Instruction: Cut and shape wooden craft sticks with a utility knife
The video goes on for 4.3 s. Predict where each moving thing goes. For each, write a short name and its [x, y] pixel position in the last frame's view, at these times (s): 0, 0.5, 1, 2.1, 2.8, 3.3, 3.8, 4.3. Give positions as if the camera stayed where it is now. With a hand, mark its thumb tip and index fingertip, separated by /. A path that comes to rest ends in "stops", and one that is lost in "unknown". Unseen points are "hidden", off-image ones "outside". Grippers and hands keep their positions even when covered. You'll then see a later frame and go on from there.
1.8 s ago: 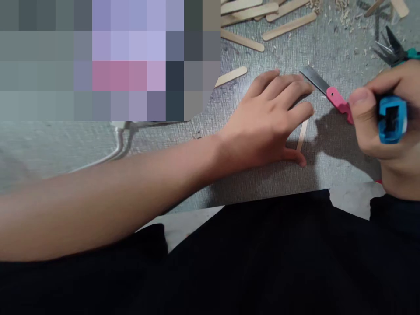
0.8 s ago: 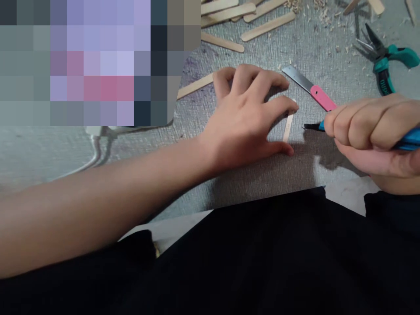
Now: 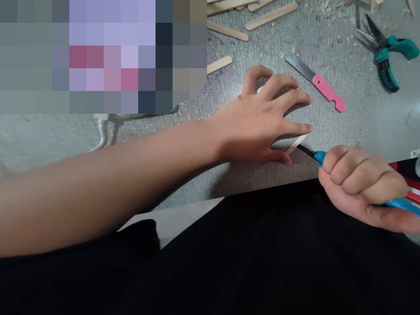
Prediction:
blue utility knife: [361, 182] [354, 181] [351, 182] [345, 181] [362, 196] [354, 192] [339, 199] [325, 205]
short wooden craft stick: [297, 144] [298, 146] [298, 146] [288, 161] [295, 145] [295, 144] [291, 142] [290, 145]
left hand: [283, 152]/[310, 133] [284, 156]/[309, 138] [285, 156]/[311, 137] [278, 153]/[309, 133] [289, 161]/[303, 129] [297, 146]/[292, 131] [291, 132]/[287, 116] [285, 131]/[284, 118]
right hand: outside/[362, 201] outside/[354, 198] [390, 238]/[351, 198] [369, 201]/[352, 193] [404, 263]/[354, 207] [383, 238]/[345, 203] unknown

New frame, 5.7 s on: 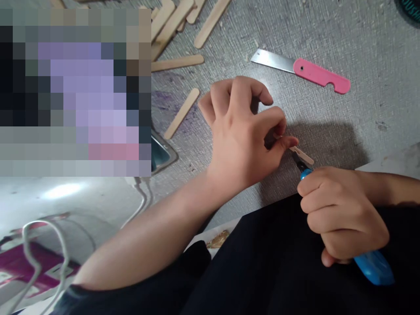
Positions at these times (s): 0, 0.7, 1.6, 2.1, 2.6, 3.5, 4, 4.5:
blue utility knife: [339, 219] [322, 195] [320, 179] [315, 177] [317, 186] [341, 188] [412, 130] hidden
short wooden craft stick: [295, 149] [298, 143] [299, 122] [298, 120] [298, 121] [300, 125] [295, 130] [293, 129]
left hand: [286, 134]/[275, 137] [291, 127]/[276, 131] [280, 121]/[282, 132] [285, 119]/[276, 135] [279, 117]/[282, 129] [280, 119]/[284, 131] [280, 121]/[283, 128] [278, 118]/[279, 123]
right hand: [305, 271]/[350, 229] [306, 210]/[321, 208] [306, 202]/[322, 193] [307, 202]/[316, 191] [302, 216]/[328, 202] [322, 220]/[339, 212] unknown

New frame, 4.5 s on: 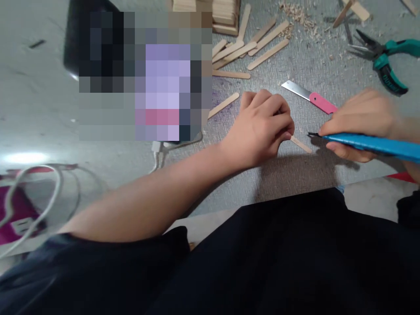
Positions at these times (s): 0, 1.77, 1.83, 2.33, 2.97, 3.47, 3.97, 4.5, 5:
blue utility knife: hidden [355, 161] [354, 165] [351, 158] [358, 129] [356, 130] [356, 157] [349, 158] [348, 161]
left hand: [287, 130]/[287, 135] [292, 126]/[292, 134] [291, 123]/[292, 130] [290, 127]/[283, 135] [288, 127]/[280, 134] stops

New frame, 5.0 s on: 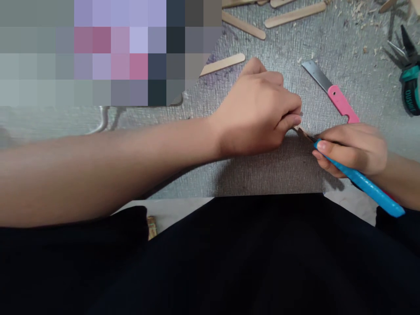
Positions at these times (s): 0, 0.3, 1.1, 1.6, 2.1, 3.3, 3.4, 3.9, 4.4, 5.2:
blue utility knife: [352, 174] [355, 173] [367, 164] [363, 163] [367, 171] [388, 164] [389, 162] [382, 167] [366, 178] [346, 186]
short wooden craft stick: [303, 134] [303, 132] [302, 120] [301, 116] [301, 124] [302, 147] [302, 147] [300, 135] stops
left hand: [294, 116]/[281, 125] [295, 112]/[282, 124] [293, 109]/[290, 116] [294, 116]/[291, 113] [294, 128]/[288, 129] [297, 141]/[281, 145] [297, 138]/[281, 143] [294, 129]/[276, 137] [290, 135]/[310, 130] [289, 135]/[314, 130]
right hand: [315, 149]/[317, 153] [319, 151]/[319, 156] [320, 138]/[325, 139] [318, 138]/[321, 127] [319, 144]/[322, 142] [344, 147]/[357, 150] [345, 146]/[355, 152] [339, 153]/[348, 156] [317, 156]/[321, 157] [315, 160]/[319, 166]

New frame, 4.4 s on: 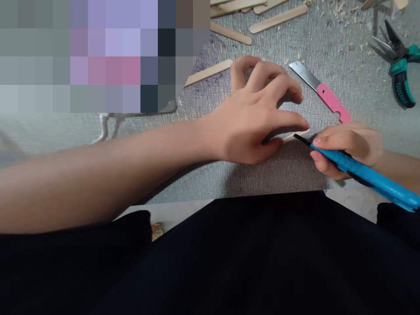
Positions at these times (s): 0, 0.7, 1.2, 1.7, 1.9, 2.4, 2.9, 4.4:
blue utility knife: [358, 172] [341, 182] [346, 177] [352, 176] [364, 163] [366, 151] [348, 175] [365, 152]
left hand: [283, 134]/[303, 129] [283, 135]/[308, 128] [280, 141]/[304, 127] [278, 141]/[301, 127] [279, 141]/[306, 127] [281, 138]/[310, 125] [283, 138]/[308, 125] [281, 138]/[310, 127]
right hand: [309, 153]/[313, 154] [310, 158]/[313, 163] [313, 153]/[313, 159] [309, 150]/[314, 153] [310, 146]/[317, 156] [315, 137]/[319, 142] [307, 150]/[314, 148] [312, 141]/[315, 139]

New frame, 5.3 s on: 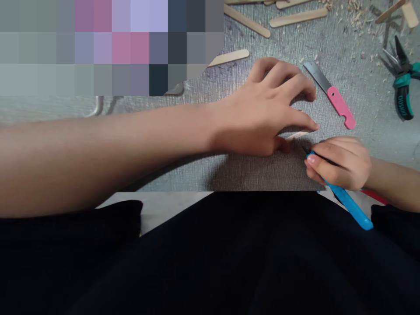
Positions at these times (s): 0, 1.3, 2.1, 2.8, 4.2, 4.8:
blue utility knife: [335, 186] [325, 183] [317, 182] stops
left hand: [289, 135]/[311, 128] [286, 138]/[309, 129] [288, 142]/[306, 120] [293, 143]/[304, 117] [290, 144]/[303, 117] [289, 145]/[303, 116]
right hand: [310, 163]/[311, 169] [302, 160]/[303, 172] [298, 163]/[303, 171] [302, 161]/[303, 166] [299, 158]/[297, 165] [301, 159]/[304, 165]

